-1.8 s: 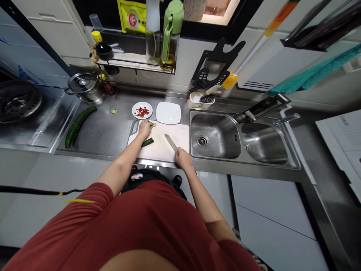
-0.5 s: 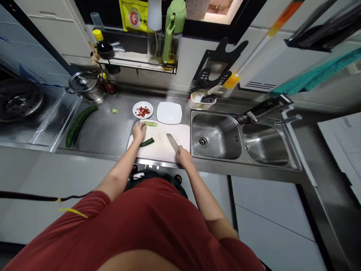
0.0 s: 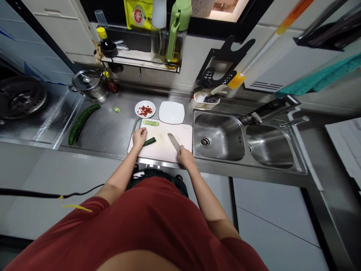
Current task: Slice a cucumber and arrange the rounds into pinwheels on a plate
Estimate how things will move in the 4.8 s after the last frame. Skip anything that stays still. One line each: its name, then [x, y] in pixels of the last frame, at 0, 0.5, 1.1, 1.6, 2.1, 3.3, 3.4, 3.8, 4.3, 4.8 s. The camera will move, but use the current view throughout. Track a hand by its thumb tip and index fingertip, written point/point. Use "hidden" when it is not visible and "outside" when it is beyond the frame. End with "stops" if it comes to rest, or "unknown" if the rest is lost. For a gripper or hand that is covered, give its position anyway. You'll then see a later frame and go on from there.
kitchen knife with black handle: [176, 145] [175, 145] [172, 144] [160, 140] [158, 140] [158, 142] [157, 141] [154, 135] [156, 140] [153, 136]
left hand: [146, 131]/[146, 129] [149, 136]/[149, 134] [152, 139]/[153, 138] stops
right hand: [180, 152]/[180, 150] [180, 152]/[180, 150] [176, 151]/[176, 149] [164, 147]/[164, 146] [162, 147]/[162, 146] [164, 149]/[162, 148] [163, 147]/[161, 146] [159, 142]/[157, 141] [162, 147]/[160, 146] [159, 142]/[157, 141]

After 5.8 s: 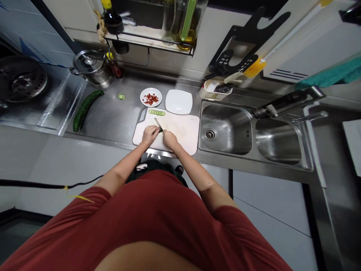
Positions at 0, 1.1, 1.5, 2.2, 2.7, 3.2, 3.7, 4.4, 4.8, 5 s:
kitchen knife with black handle: [160, 127] [162, 132] [160, 126] [163, 132] [159, 127] [164, 135] [165, 137] [161, 128] [165, 133] [169, 134]
right hand: [166, 136]/[164, 134] [168, 141]/[166, 139] [164, 133]/[162, 132] [169, 142]/[167, 140] [166, 135]/[163, 134] [171, 144]/[168, 142] [172, 147]/[169, 144] [167, 136]/[164, 135] [170, 141]/[168, 139] [175, 141]/[173, 139]

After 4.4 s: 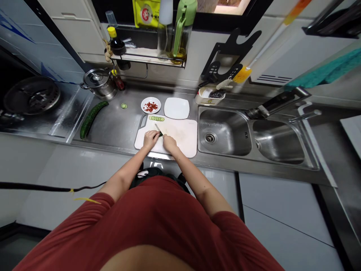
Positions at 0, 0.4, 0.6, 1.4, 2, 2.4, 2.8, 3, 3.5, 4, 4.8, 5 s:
kitchen knife with black handle: [161, 132] [165, 137] [168, 137] [180, 140] [180, 143] [184, 144] [184, 146] [185, 146] [184, 145] [185, 139] [175, 131] [170, 132]
thin cucumber round: hidden hidden hidden [175, 134] [173, 133] [163, 119] stops
left hand: [159, 134]/[160, 134] [159, 134]/[160, 133] [158, 134]/[158, 132] [173, 134]/[174, 129] [171, 132]/[172, 131] [161, 122]/[161, 120] [163, 119]/[164, 118] [162, 119]/[164, 118] [162, 119]/[163, 119] [153, 117]/[153, 115] [154, 132]/[155, 131] [156, 134]/[157, 133]
right hand: [167, 140]/[164, 139] [170, 144]/[168, 143] [174, 144]/[173, 143] [183, 140]/[181, 135] [185, 146]/[182, 140] [189, 149]/[187, 143] [190, 150]/[188, 144] [190, 150]/[188, 145] [190, 150]/[188, 144] [190, 146]/[188, 141] [177, 139]/[175, 139] [173, 139]/[173, 139]

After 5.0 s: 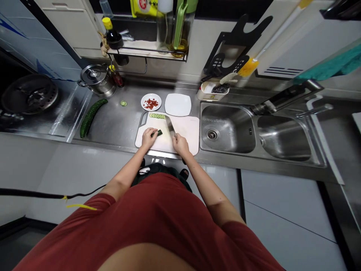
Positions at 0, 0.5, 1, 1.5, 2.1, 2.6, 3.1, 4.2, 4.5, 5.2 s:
kitchen knife with black handle: [171, 129] [165, 133] [165, 133] [166, 136] [165, 136] [162, 131] stops
right hand: [174, 137]/[174, 137] [169, 140]/[169, 139] [168, 140]/[169, 139] [170, 143]/[170, 142] [171, 143]/[169, 142] [168, 138]/[166, 137] stops

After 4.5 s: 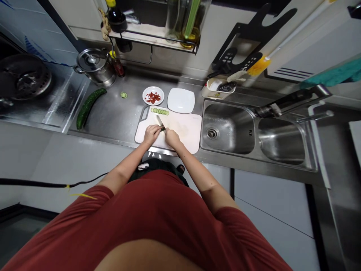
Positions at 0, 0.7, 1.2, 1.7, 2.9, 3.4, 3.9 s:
kitchen knife with black handle: [162, 125] [162, 126] [161, 126] [161, 124] [162, 127] [162, 126] [166, 134]
right hand: [168, 134]/[166, 132] [168, 135]/[166, 133] [168, 135]/[165, 133] [166, 133]/[164, 131] [168, 136]/[166, 134] [167, 134]/[165, 132] [172, 144]/[169, 142]

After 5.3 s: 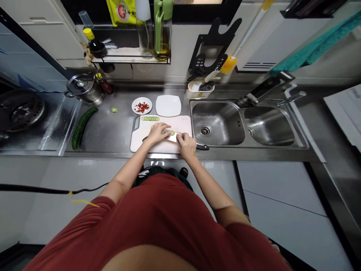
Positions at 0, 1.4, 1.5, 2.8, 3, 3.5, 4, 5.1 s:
short cucumber piece: [146, 139] [146, 139] [146, 139] [141, 129] [127, 125] [127, 124] [129, 124] [129, 127]
thin cucumber round: [173, 133] [159, 119] stops
left hand: [170, 132]/[170, 128] [157, 119]/[158, 119] [157, 119]/[158, 119] [145, 132]/[141, 128] [132, 127]/[128, 125] [132, 127]/[127, 125] [133, 126]/[126, 122] [158, 120]/[158, 118]
right hand: [180, 142]/[177, 135] [184, 147]/[182, 142] stops

